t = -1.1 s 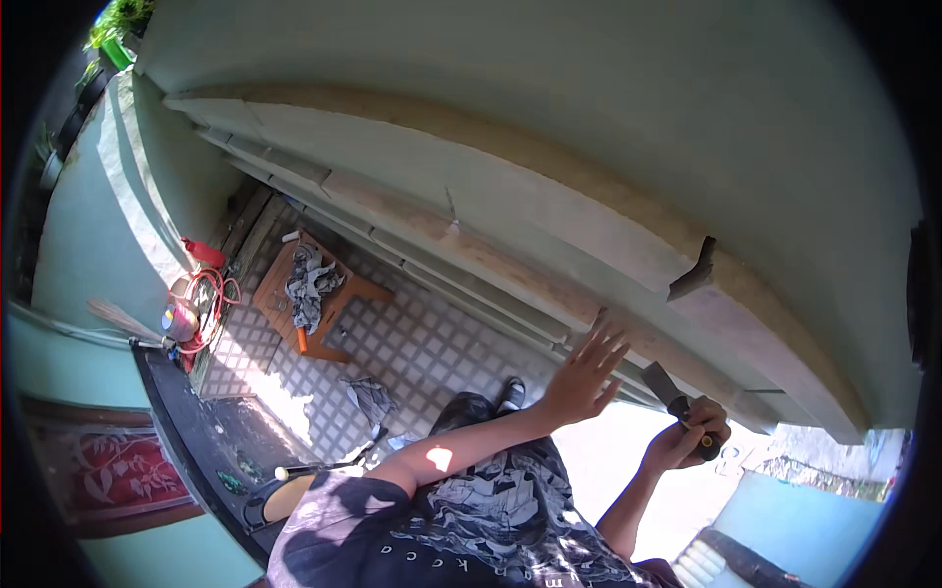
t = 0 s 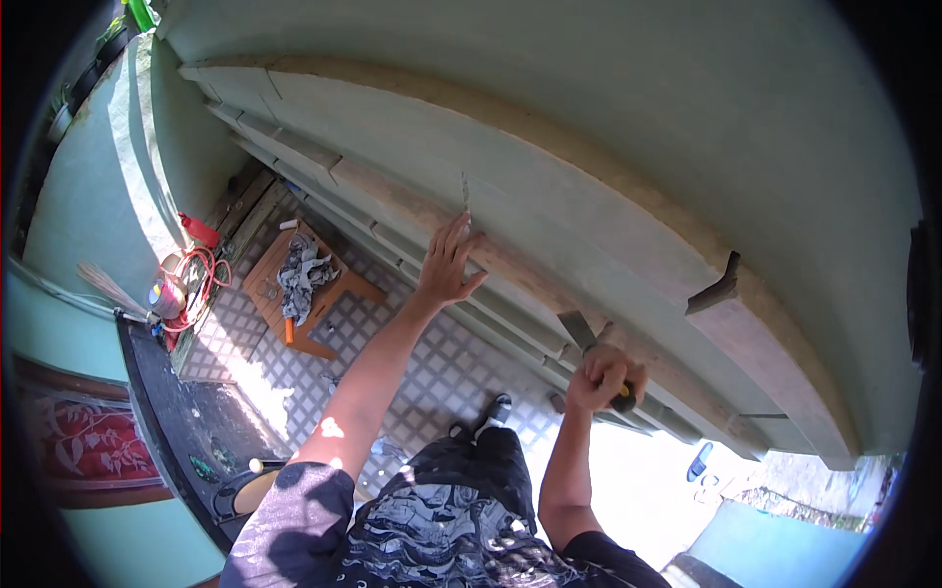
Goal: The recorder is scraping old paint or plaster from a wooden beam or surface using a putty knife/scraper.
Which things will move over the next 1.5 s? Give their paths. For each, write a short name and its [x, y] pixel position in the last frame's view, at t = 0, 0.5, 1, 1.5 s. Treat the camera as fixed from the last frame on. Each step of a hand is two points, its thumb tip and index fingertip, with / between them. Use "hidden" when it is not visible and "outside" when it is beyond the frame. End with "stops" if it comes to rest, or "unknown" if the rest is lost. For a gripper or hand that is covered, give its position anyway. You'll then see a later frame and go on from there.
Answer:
putty knife with black and yellow handle: [593, 353] [561, 353] [548, 365] [524, 355]
right hand: [618, 363]/[610, 376] [522, 384]/[536, 374] [511, 376]/[540, 384] [488, 373]/[511, 380]

